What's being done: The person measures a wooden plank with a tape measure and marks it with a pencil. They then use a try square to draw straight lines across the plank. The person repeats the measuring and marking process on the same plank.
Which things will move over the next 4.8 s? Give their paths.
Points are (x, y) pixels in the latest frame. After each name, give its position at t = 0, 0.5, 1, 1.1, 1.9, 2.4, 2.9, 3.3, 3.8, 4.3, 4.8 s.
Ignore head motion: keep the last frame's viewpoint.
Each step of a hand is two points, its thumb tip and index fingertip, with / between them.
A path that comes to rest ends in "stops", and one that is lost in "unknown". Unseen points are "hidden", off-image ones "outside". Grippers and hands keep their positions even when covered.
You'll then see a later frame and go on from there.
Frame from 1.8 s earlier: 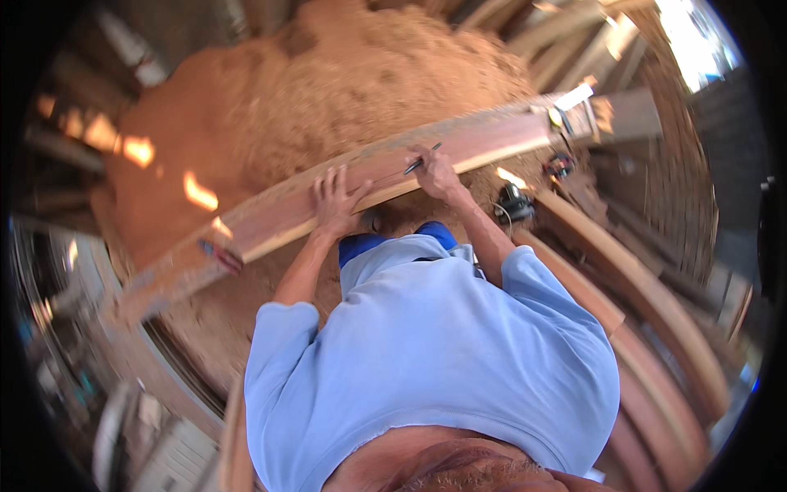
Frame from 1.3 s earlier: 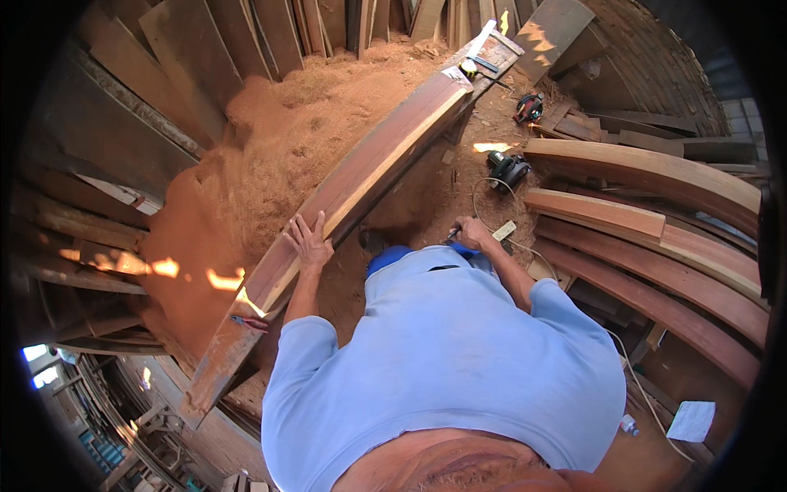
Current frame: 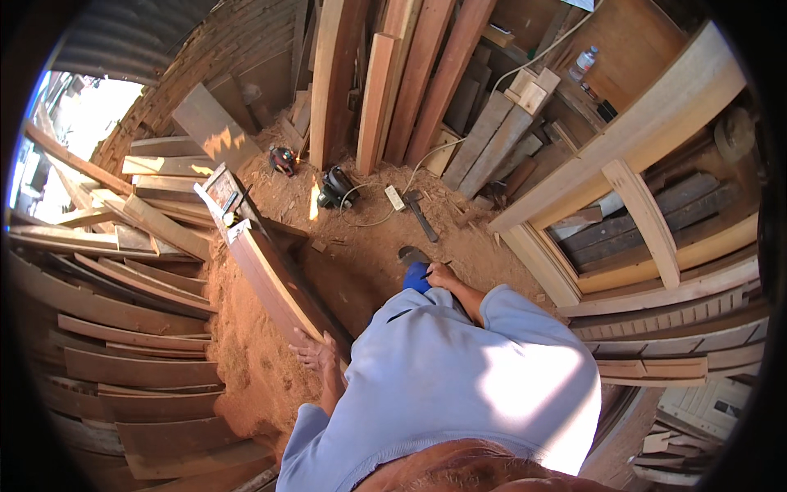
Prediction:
black marking pencil: (437, 267) hidden hidden hidden (471, 173) (466, 147) (455, 137) (443, 133) (457, 133) (460, 140) (521, 15)
left hand: (326, 335)/(294, 330) (325, 334)/(293, 330) (320, 339)/(289, 336) (324, 336)/(293, 331) (462, 185)/(461, 188) (446, 152)/(445, 158) (429, 144)/(428, 151) (421, 129)/(422, 138) (430, 134)/(429, 146) (428, 137)/(428, 145) (414, 168)/(408, 176)
right hand: (428, 277)/(427, 273) (434, 280)/(434, 274) (449, 265)/(454, 263) (458, 263)/(462, 262) (466, 162)/(452, 177) (463, 138)/(455, 146) (444, 132)/(438, 139) (435, 126)/(430, 134) (448, 129)/(442, 137) (450, 135)/(443, 140) (513, 4)/(494, 3)

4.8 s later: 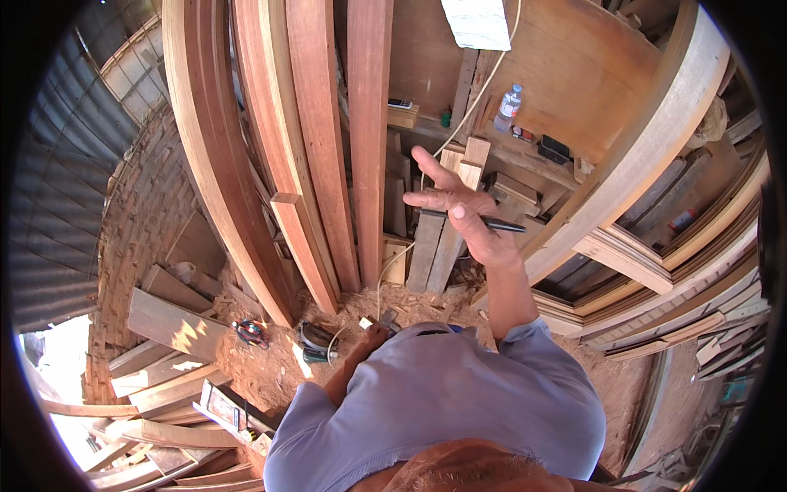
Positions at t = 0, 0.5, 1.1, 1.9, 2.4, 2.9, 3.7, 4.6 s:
black marking pencil: (473, 220) hidden hidden (420, 280) (392, 341) (365, 394) (252, 409) (240, 403)
left hand: (387, 328)/(385, 334) (366, 344)/(365, 349) (370, 339)/(371, 344) (418, 423)/(413, 428) (404, 488)/outside (387, 486)/outside (325, 460)/(300, 469) (318, 455)/(296, 463)
right hand: (458, 205)/(421, 196) (610, 324)/(477, 254) (562, 350)/(464, 322) (396, 282)/(399, 286) (397, 345)/(402, 341) (369, 398)/(374, 392) (257, 414)/(257, 406) (244, 404)/(237, 398)

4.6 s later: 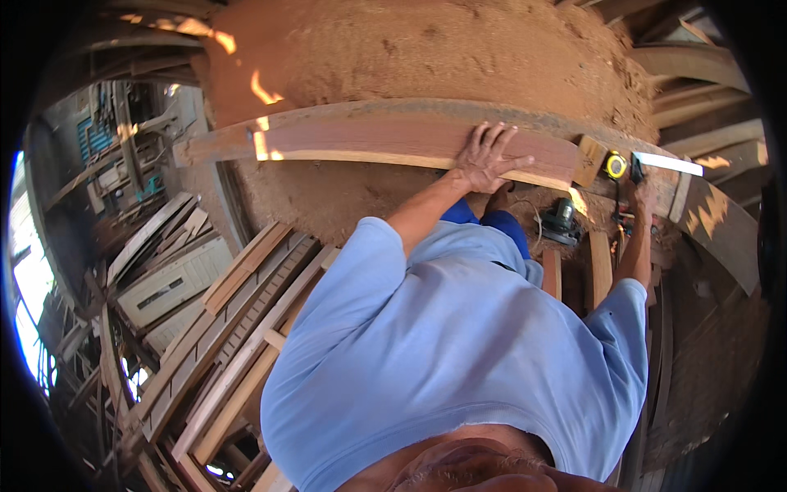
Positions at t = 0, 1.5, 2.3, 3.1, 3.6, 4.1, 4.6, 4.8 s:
black marking pencil: (637, 172) (531, 190) (540, 197) (543, 196) (542, 197) (570, 212) (571, 174) (568, 178)
metal try square with black handle: (660, 162) (548, 137) (556, 136) stops
left hand: (503, 180)/(530, 160) (501, 193)/(539, 170) (512, 191)/(544, 177) stops
right hand: (630, 177)/(641, 177) (519, 187)/(516, 186) (528, 186)/(529, 184) (529, 187)/(528, 185) (528, 186)/(527, 187) (565, 206)/(565, 205) (568, 171)/(573, 163) (564, 175)/(568, 166)

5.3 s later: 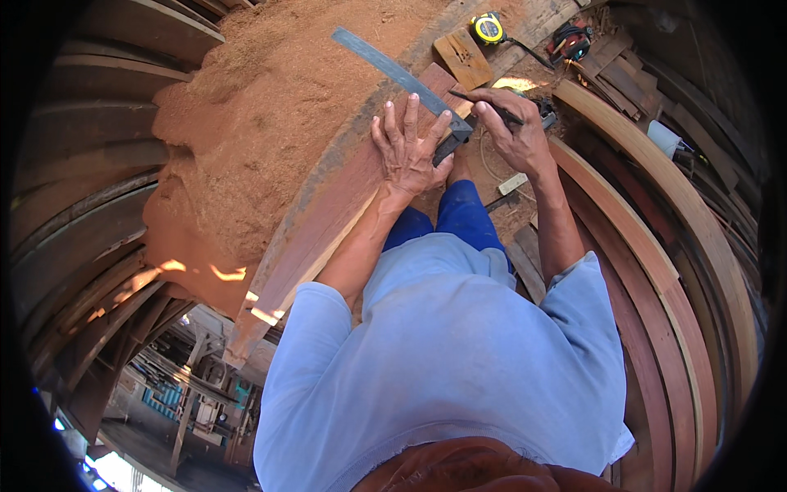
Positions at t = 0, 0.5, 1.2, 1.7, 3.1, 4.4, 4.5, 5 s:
black marking pencil: (487, 107) (497, 130) (465, 96) (502, 122) (461, 139) (462, 140) (461, 142) (490, 123)
metal try square with black handle: (405, 80) (407, 80) (407, 80) (407, 80) (391, 96) stops
right hand: (480, 107)/(471, 96) (488, 128)/(484, 122) (454, 96)/(445, 83) (483, 123)/(479, 118) (437, 153)/(440, 154) (439, 156)/(439, 153) (438, 159)/(440, 156) (472, 128)/(472, 125)

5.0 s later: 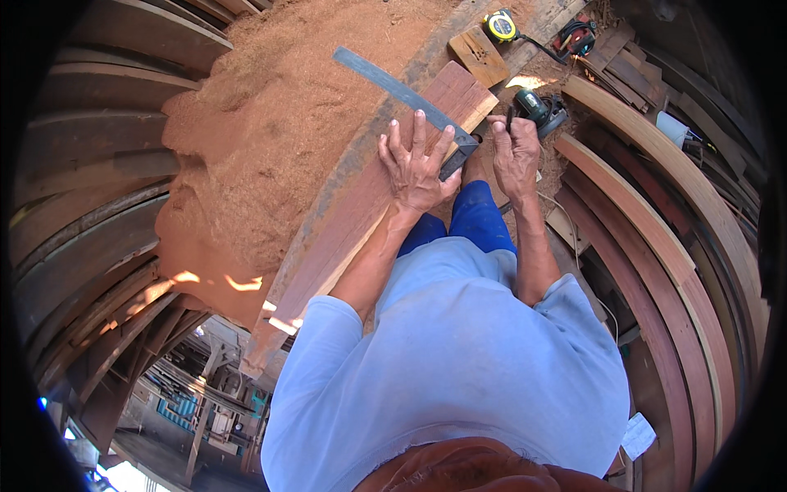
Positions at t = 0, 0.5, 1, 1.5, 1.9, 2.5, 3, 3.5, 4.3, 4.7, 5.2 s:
black marking pencil: (509, 121) (458, 112) (498, 146) (473, 122) (465, 109) (500, 139) (475, 145) (479, 146) (479, 146) (482, 145) (479, 118)
right hand: (492, 126)/(491, 123) (450, 114)/(443, 102) (490, 142)/(484, 136) (464, 122)/(457, 112) (455, 111)/(449, 101) (488, 142)/(486, 135) (459, 148)/(453, 149) (457, 152)/(460, 152) (458, 152)/(460, 153) (468, 146)/(468, 146) (470, 118)/(465, 108)

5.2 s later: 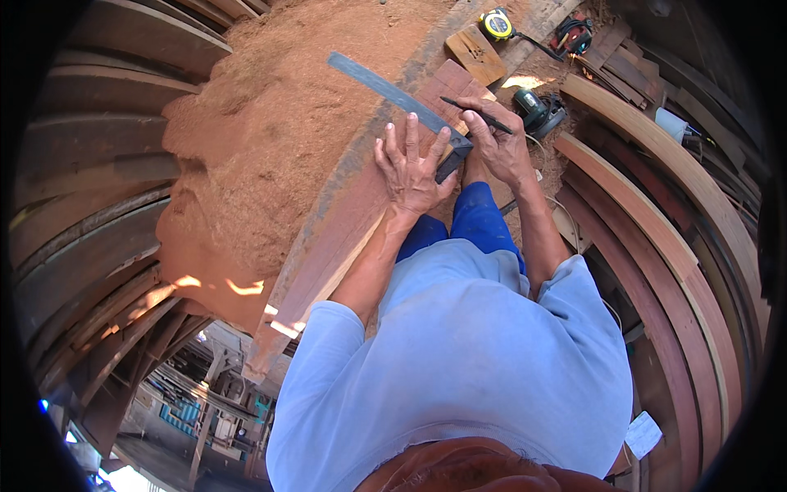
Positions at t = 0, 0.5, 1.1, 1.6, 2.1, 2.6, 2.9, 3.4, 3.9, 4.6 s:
black marking pencil: (477, 114) (476, 130) (497, 134) (455, 104) (491, 140) (489, 123) (478, 129) (443, 102) (489, 138) (476, 127)
right hand: (467, 115)/(462, 106) (466, 130)/(461, 123) (486, 134)/(480, 126) (447, 108)/(439, 97) (483, 140)/(479, 133) (480, 123)/(472, 115) (469, 129)/(463, 122) (437, 106)/(432, 96) (478, 139)/(473, 131) (466, 126)/(459, 120)

